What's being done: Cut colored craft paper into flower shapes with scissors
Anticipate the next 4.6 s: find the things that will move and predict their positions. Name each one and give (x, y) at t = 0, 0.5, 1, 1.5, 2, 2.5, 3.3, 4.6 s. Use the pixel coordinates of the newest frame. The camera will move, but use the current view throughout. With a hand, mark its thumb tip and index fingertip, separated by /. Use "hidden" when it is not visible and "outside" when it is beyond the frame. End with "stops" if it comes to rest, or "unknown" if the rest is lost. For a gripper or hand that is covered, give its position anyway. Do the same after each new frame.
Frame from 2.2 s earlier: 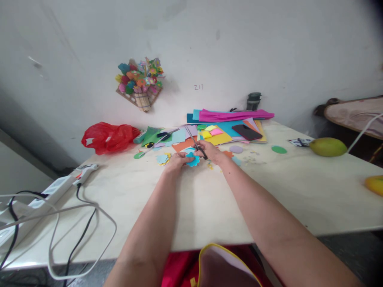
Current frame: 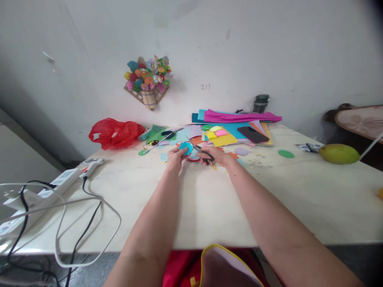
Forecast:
right hand: (194, 155)/(201, 159) (192, 157)/(199, 158) (192, 157)/(198, 158) (194, 158)/(199, 158) (197, 158)/(201, 159) (199, 159)/(201, 160) (202, 163)/(202, 162) (202, 162)/(202, 162)

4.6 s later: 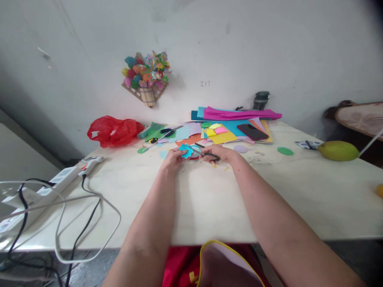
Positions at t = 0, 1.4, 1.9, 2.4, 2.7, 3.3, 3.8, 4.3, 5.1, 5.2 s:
black-handled scissors: (204, 153) (194, 147) (191, 147) (191, 149) (191, 149) (190, 149) (191, 148) (196, 149) (204, 152) (205, 153)
left hand: (187, 151)/(186, 150) (187, 143)/(183, 146) (186, 144)/(182, 148) (186, 144)/(182, 149) (186, 144)/(182, 149) (186, 144)/(182, 148) (185, 143)/(182, 145) (185, 146)/(183, 146) (196, 148)/(194, 150) (197, 148)/(196, 150)
right hand: (202, 160)/(201, 159) (190, 152)/(196, 154) (186, 152)/(194, 154) (185, 152)/(192, 153) (184, 153)/(190, 153) (183, 152)/(190, 153) (185, 154)/(190, 153) (189, 155)/(196, 155) (202, 157)/(202, 153) (202, 157)/(201, 153)

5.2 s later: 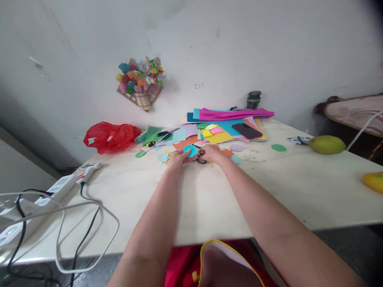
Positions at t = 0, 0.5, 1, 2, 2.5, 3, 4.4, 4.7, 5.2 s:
black-handled scissors: (200, 154) (202, 156) (202, 156) (202, 156) (202, 156) (202, 156) (197, 150) (200, 146) (202, 143)
bright turquoise paper flower: (190, 151) (191, 151) (191, 151) (192, 149) (217, 143) (219, 150) stops
left hand: (193, 149)/(192, 151) (193, 149)/(193, 152) (193, 149)/(194, 152) (193, 153)/(195, 152) (193, 152)/(193, 152) (194, 152)/(194, 151) (185, 150)/(186, 150) (186, 149)/(187, 150) (189, 150)/(190, 151)
right hand: (200, 158)/(198, 154) (196, 148)/(196, 149) (196, 151)/(197, 152) (198, 151)/(193, 149) (215, 142)/(212, 138) (221, 143)/(220, 147) (202, 152)/(201, 150) (198, 146)/(196, 145) (197, 145)/(198, 141)

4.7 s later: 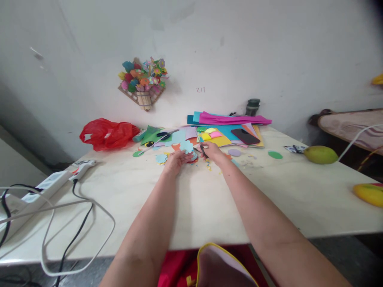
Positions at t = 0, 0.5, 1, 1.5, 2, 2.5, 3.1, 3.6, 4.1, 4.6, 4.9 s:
right hand: (197, 149)/(196, 147) (197, 148)/(198, 143) (198, 149)/(199, 143) (193, 153)/(193, 145) (191, 152)/(197, 153) (196, 158)/(202, 160) (195, 157)/(201, 160) (192, 159)/(197, 162) stops

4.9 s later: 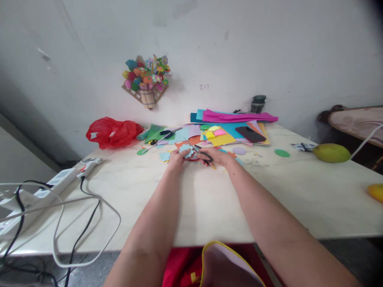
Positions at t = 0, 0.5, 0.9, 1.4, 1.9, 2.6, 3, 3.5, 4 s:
black-handled scissors: (202, 151) (202, 151) (202, 152) (206, 145) (204, 144) (207, 149) (208, 149) (208, 147) (211, 145)
pale blue paper flower: (186, 151) (186, 151) (186, 151) (192, 152) (194, 153) (195, 155) (196, 155) (197, 155) (200, 154)
left hand: (192, 149)/(190, 149) (192, 150)/(190, 150) (192, 149)/(190, 149) (197, 153)/(195, 153) (198, 155)/(197, 154) (198, 155)/(199, 156) (200, 157)/(198, 158) (201, 153)/(200, 156) (189, 139)/(197, 151)
right hand: (195, 156)/(202, 159) (194, 157)/(201, 159) (195, 158)/(200, 159) (199, 150)/(201, 147) (199, 151)/(200, 145) (201, 153)/(204, 150) (201, 152)/(203, 151) (203, 152)/(202, 145) (203, 150)/(205, 142)

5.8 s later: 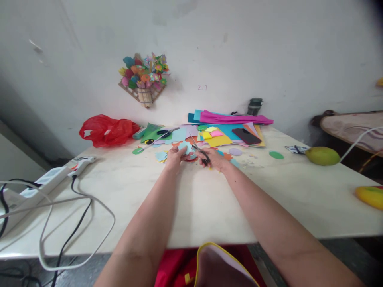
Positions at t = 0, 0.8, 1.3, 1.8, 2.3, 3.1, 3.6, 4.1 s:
pale blue paper flower: (186, 148) (186, 149) (186, 149) (186, 149) (185, 149) (191, 152) (195, 152) (195, 152)
left hand: (190, 146)/(186, 147) (189, 148)/(186, 147) (190, 148)/(187, 147) (189, 148)/(187, 147) (188, 147)/(186, 146) (192, 150)/(190, 147) (193, 155)/(195, 146) (195, 149)/(193, 152)
right hand: (194, 154)/(198, 157) (194, 158)/(199, 160) (194, 158)/(199, 160) (194, 158)/(199, 160) (194, 158)/(198, 160) (197, 152)/(199, 154) (199, 151)/(202, 146) (198, 152)/(201, 146)

